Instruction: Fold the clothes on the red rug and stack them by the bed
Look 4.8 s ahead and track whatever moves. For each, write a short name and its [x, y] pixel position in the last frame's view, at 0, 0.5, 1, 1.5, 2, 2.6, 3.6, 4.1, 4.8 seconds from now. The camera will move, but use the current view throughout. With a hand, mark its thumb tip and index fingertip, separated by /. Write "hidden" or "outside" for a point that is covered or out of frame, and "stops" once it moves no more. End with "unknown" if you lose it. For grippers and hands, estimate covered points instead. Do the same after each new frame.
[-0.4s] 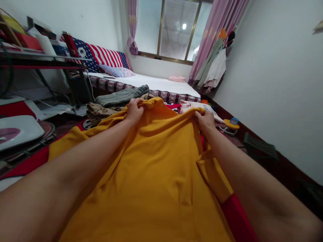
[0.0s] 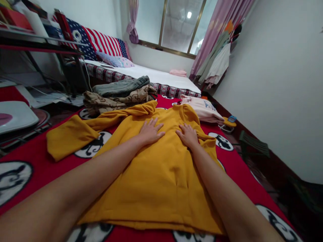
mustard yellow long-sleeved top: [161, 156] [162, 156] [162, 156] [160, 158] [162, 159] [160, 160] [150, 156] [150, 157] [159, 164]
left hand: [166, 134]/[163, 124] [162, 132]/[158, 122] [162, 132]/[158, 123] [163, 133]/[160, 124] [163, 133]/[160, 124] [164, 134]/[161, 124] [113, 127]/[114, 118] [105, 104]/[95, 108] [121, 177]/[120, 157]
right hand: [176, 131]/[179, 126] [177, 132]/[180, 126] [198, 134]/[202, 134] [208, 137]/[204, 129] [202, 187]/[189, 179] [201, 171]/[186, 167] [161, 131]/[159, 129] [155, 133]/[152, 136] [158, 135]/[156, 125]

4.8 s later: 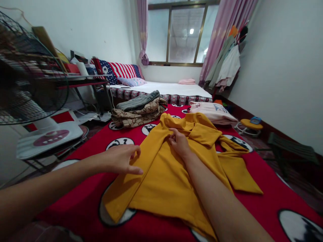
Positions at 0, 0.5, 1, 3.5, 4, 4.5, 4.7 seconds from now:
mustard yellow long-sleeved top: [172, 163] [169, 164] [181, 159] [187, 155] [187, 152] [183, 155] [184, 153]
left hand: [142, 171]/[140, 157] [126, 190]/[130, 190] [188, 190]/[180, 189] [181, 151]/[179, 153] [181, 150]/[179, 153] [165, 137]/[165, 133] [165, 138]/[166, 134]
right hand: [170, 139]/[167, 131] [169, 136]/[164, 134] [179, 132]/[177, 126] [176, 128]/[173, 127] [179, 100]/[179, 102] [175, 118]/[182, 122] [184, 114]/[189, 119]

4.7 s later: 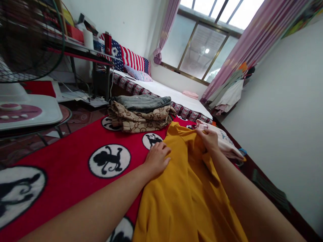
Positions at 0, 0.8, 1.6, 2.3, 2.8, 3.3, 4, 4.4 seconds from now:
mustard yellow long-sleeved top: [187, 183] [182, 185] [184, 187] [186, 188] [179, 185] [179, 183] [187, 187] [186, 196]
left hand: [169, 158]/[170, 153] [165, 152]/[166, 141] [167, 154]/[167, 150] [165, 154]/[169, 148] [173, 165]/[175, 168] [159, 149]/[165, 145] [168, 158]/[175, 157] [167, 157]/[174, 156]
right hand: [194, 134]/[197, 141] [174, 142]/[168, 138] [184, 145]/[183, 143] [193, 139]/[192, 138] [168, 133]/[170, 123] [180, 127]/[182, 121] unknown

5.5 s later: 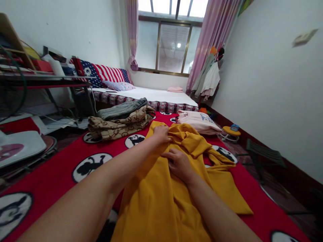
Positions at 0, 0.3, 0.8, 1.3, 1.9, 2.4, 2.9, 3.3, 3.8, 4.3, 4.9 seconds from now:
mustard yellow long-sleeved top: [172, 180] [170, 178] [172, 179] [172, 177] [178, 177] [179, 175] [176, 174] [175, 177] [172, 177] stops
left hand: [171, 139]/[168, 131] [171, 127]/[172, 127] [167, 137]/[167, 130] [167, 139]/[164, 131] [169, 151]/[166, 143] [169, 151]/[167, 144] [167, 146]/[168, 145] [163, 136]/[165, 134] [152, 134]/[153, 134] [166, 151]/[168, 150] [157, 133]/[157, 134]

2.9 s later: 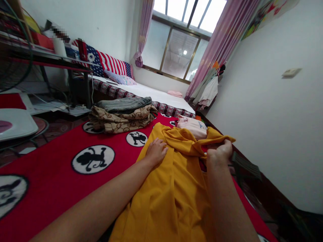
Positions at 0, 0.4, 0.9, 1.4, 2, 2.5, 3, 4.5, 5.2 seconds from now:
mustard yellow long-sleeved top: [173, 175] [176, 178] [171, 178] [171, 181] [173, 180] [172, 177] [173, 174] [168, 176] [172, 180]
left hand: [167, 148]/[167, 147] [166, 138]/[168, 136] [156, 134]/[155, 134] [167, 153]/[168, 152] [161, 134]/[160, 135] [149, 151]/[148, 149] unknown
right hand: [222, 135]/[220, 135] [233, 122]/[231, 126] [187, 129]/[186, 133] [169, 173]/[162, 166] [187, 153]/[182, 152] [166, 154]/[166, 151] [169, 148]/[167, 147] [174, 144]/[174, 146] [178, 144]/[177, 146]

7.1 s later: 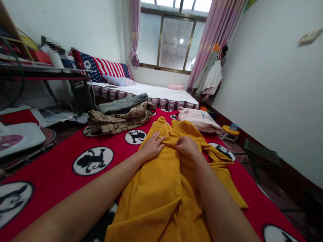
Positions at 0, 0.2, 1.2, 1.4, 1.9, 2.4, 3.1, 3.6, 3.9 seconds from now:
left hand: [164, 145]/[165, 138] [164, 146]/[167, 140] [147, 126]/[152, 128] [152, 133]/[154, 131] [159, 160]/[159, 149] [151, 166]/[146, 172] [168, 157]/[171, 154] [172, 164]/[169, 165] [174, 165]/[174, 163]
right hand: [179, 147]/[176, 147] [171, 145]/[165, 145] unknown

